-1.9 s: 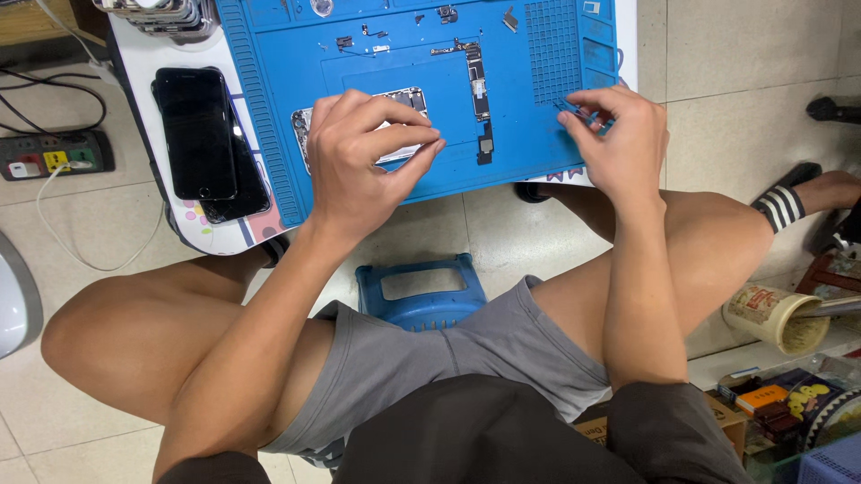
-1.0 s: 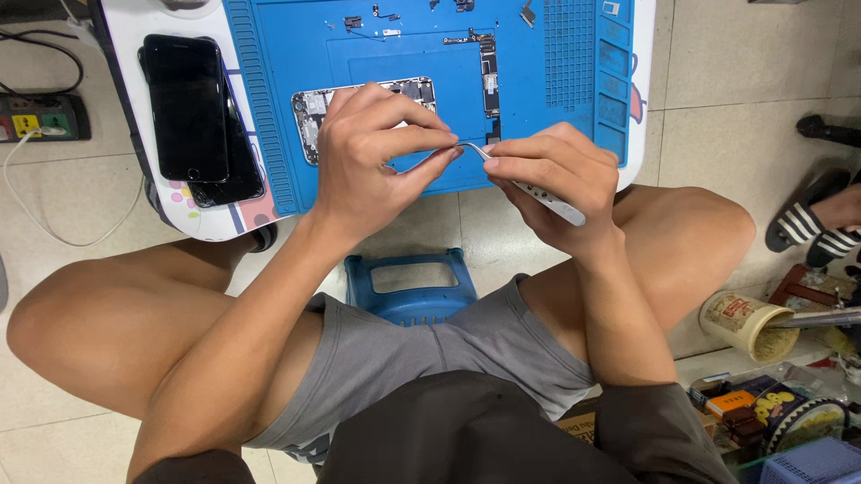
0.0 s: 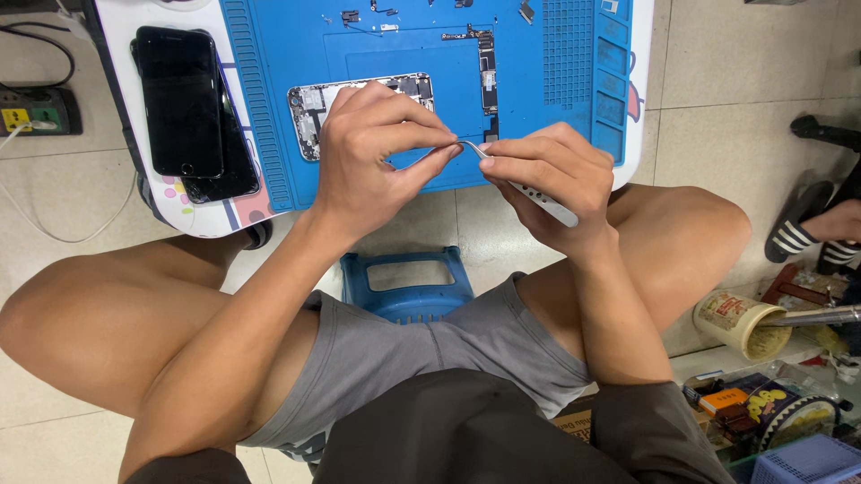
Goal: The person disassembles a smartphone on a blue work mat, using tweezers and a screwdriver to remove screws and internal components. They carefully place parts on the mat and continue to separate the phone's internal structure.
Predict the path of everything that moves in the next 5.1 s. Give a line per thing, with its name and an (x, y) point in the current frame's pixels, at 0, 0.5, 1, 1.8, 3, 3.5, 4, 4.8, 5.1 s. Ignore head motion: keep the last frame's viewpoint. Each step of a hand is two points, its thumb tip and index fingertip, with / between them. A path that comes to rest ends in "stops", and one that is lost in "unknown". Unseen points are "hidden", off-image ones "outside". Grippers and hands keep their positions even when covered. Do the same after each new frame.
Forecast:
curved metal tweezers: (522, 187) (526, 187) (523, 189) (521, 190) (591, 133) (590, 130) (594, 131) (580, 78) (572, 80)
left hand: (462, 139)/(453, 147) (463, 139)/(456, 145) (463, 137)/(456, 145) (464, 140)/(455, 147) (411, 149)/(408, 95) (412, 149)/(406, 98) (412, 150)/(404, 101) (410, 149)/(414, 95) (413, 143)/(419, 78)
right hand: (487, 166)/(483, 167) (492, 165)/(489, 166) (494, 168)/(486, 170) (490, 167)/(485, 169) (564, 125)/(561, 119) (565, 123)/(562, 118) (568, 123)/(566, 117) (567, 92)/(578, 51) (551, 114)/(574, 54)

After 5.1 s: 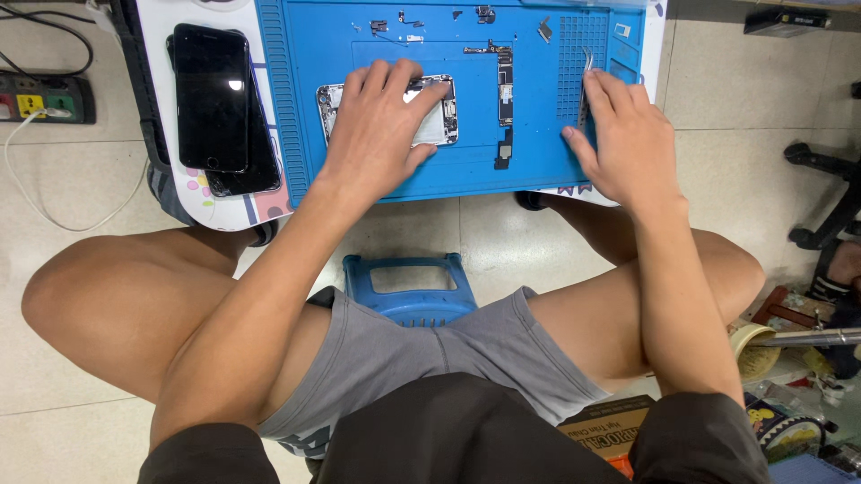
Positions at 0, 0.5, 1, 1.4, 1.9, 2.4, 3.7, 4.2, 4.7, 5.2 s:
curved metal tweezers: (585, 97) (588, 77) stops
gray precision screwdriver: hidden hidden outside outside (620, 41) (586, 54) (498, 71) (495, 73) (490, 69) (483, 62)
left hand: (430, 148)/(442, 86) (434, 147)/(447, 92) (433, 143)/(449, 102) (432, 141)/(448, 103) (437, 140)/(451, 103) (440, 143)/(450, 97) (440, 144)/(445, 97) (440, 143)/(445, 96) (439, 144)/(446, 101) (439, 143)/(446, 108)
right hand: (565, 128)/(588, 72) outside outside outside (621, 31)/(615, 47) (559, 56)/(566, 59) (481, 78)/(481, 73) (480, 80)/(480, 75) (472, 77)/(486, 41) (477, 66)/(471, 36)

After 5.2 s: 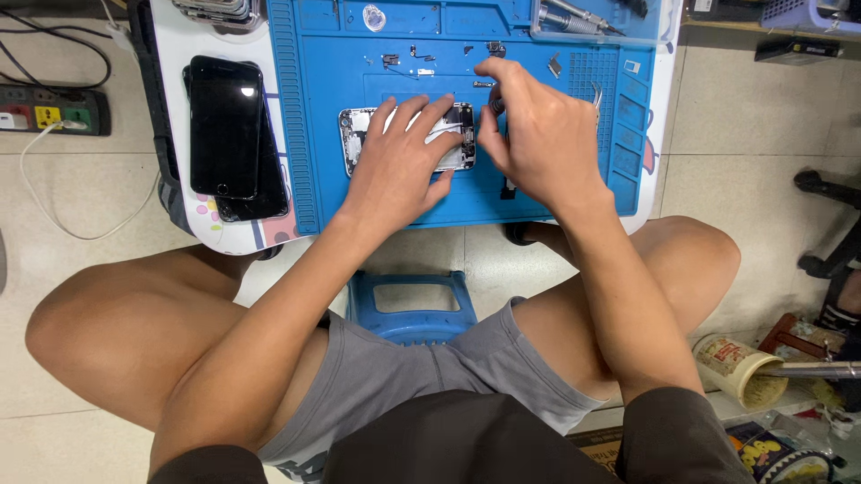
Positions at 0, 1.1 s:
right hand: (489, 105)/(484, 77) (508, 105)/(501, 92)

